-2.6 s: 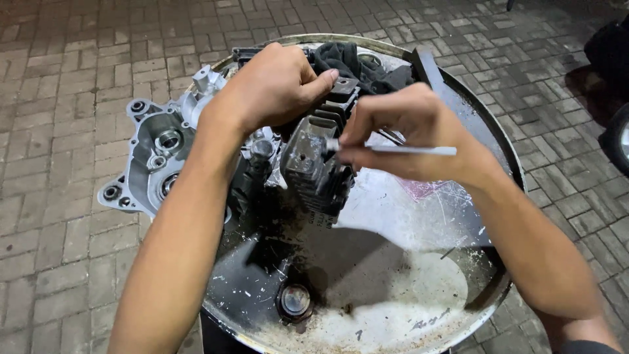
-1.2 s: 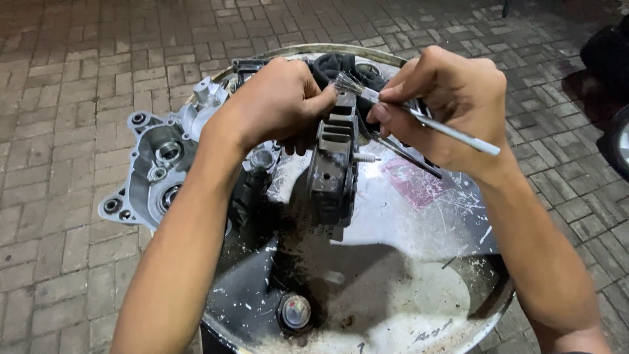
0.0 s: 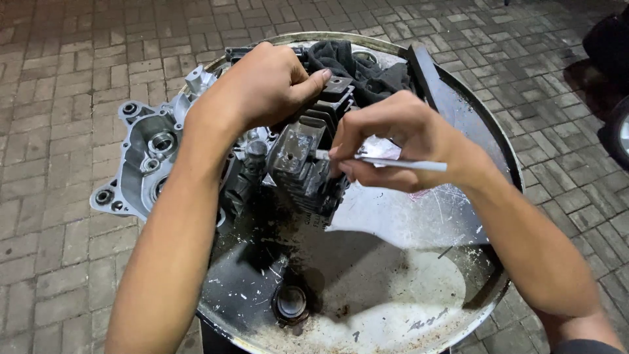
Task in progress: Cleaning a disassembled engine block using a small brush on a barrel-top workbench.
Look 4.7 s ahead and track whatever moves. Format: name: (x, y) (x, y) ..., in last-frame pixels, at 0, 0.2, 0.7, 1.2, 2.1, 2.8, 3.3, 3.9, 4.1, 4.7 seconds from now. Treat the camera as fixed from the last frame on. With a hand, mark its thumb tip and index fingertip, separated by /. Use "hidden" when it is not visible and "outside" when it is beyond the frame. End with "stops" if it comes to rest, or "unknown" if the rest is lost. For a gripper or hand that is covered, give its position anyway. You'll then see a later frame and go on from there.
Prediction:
small silver-handled brush: (376, 161) (370, 152) (367, 136) (367, 137) (365, 142) (370, 151) (365, 165) (370, 162) (372, 157) (370, 164)
right hand: (342, 175)/(337, 168) (334, 154)/(334, 154) (332, 145)/(346, 140) (332, 147)/(346, 142) (333, 153)/(343, 152) (338, 163)/(336, 159) (327, 175)/(334, 170) (334, 172)/(339, 171) (337, 165)/(338, 161) (330, 176)/(338, 169)

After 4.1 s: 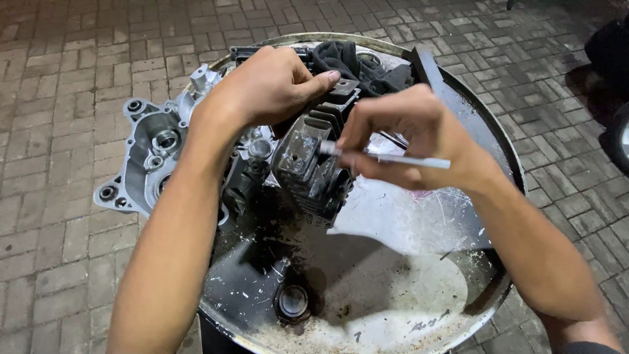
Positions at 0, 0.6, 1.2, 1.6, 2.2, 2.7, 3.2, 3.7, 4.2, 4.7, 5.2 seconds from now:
small silver-handled brush: (379, 156) (377, 164) (377, 146) (380, 149) (379, 162) (383, 153) (393, 140) (401, 141) (395, 167) (396, 172) (397, 151)
left hand: (340, 77)/(278, 93) (336, 77)/(279, 93) (335, 78)/(279, 96) (336, 78)/(280, 100) (334, 79)/(279, 93) (331, 77)/(276, 96) (330, 77)/(276, 92) (332, 78)/(277, 93) (332, 77)/(277, 97) (329, 79)/(277, 96) (326, 78)/(275, 93)
right hand: (344, 164)/(345, 160) (337, 174)/(345, 167) (337, 158)/(345, 154) (341, 158)/(349, 153) (342, 169)/(345, 164) (348, 161)/(350, 157) (354, 143)/(365, 141) (367, 145)/(372, 145) (358, 174)/(369, 180) (372, 179)/(372, 182) (354, 149)/(366, 150)

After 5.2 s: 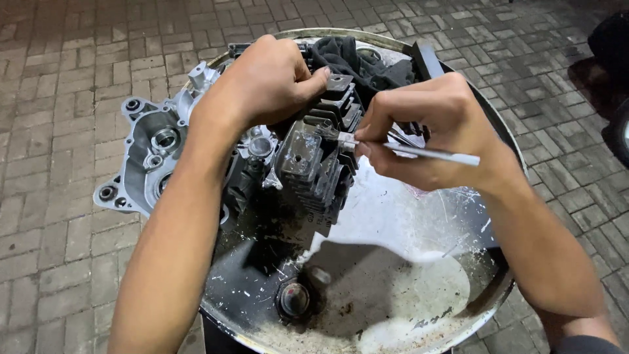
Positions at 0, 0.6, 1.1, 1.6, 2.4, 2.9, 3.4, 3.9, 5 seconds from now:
small silver-handled brush: (399, 148) (398, 140) (400, 165) (418, 134) (386, 149) (379, 143) (382, 132) (385, 132) (374, 154)
dark finned engine cylinder head: (320, 148) (319, 148) (321, 149) (327, 148) (312, 147) (311, 149) stops
left hand: (326, 74)/(275, 90) (328, 75)/(275, 93) (331, 74)/(278, 93) (333, 75)/(278, 96) (323, 74)/(273, 95) (321, 73)/(273, 97) (321, 73)/(273, 96) (321, 74)/(272, 97) (318, 74)/(274, 103)
right hand: (355, 146)/(367, 148) (355, 142)/(371, 142) (369, 174)/(364, 178) (388, 143)/(385, 142) (346, 156)/(355, 159) (337, 150)/(347, 152) (342, 135)/(356, 143) (345, 133)/(364, 139) (330, 148)/(355, 157)

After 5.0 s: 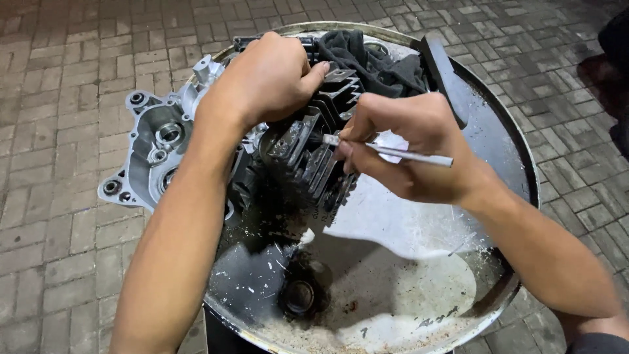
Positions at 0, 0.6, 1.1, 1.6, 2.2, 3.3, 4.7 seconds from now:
small silver-handled brush: (383, 150) (360, 190) (381, 141) (373, 170) (379, 151) (386, 139) (372, 162)
right hand: (337, 144)/(363, 153) (328, 195)/(340, 196) (345, 134)/(360, 143) (341, 163)/(343, 171) (338, 148)/(355, 160) (344, 138)/(363, 143) (333, 170)/(343, 166)

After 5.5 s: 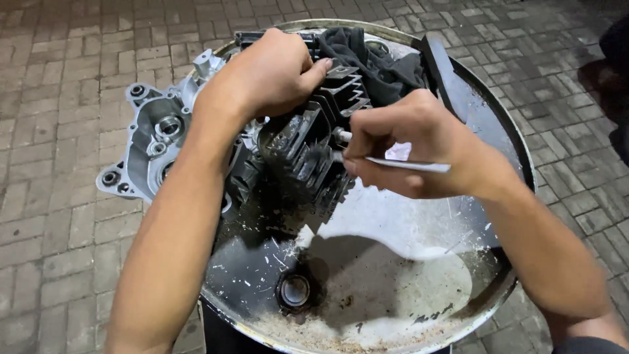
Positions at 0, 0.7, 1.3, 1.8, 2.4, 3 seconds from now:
small silver-handled brush: (385, 162) (392, 149) (385, 153) (390, 163) (389, 169) (387, 158)
right hand: (344, 164)/(371, 169) (358, 144)/(375, 160) (357, 150)/(362, 163) (361, 158)/(365, 175) (349, 182)/(361, 187) (362, 158)/(360, 172)

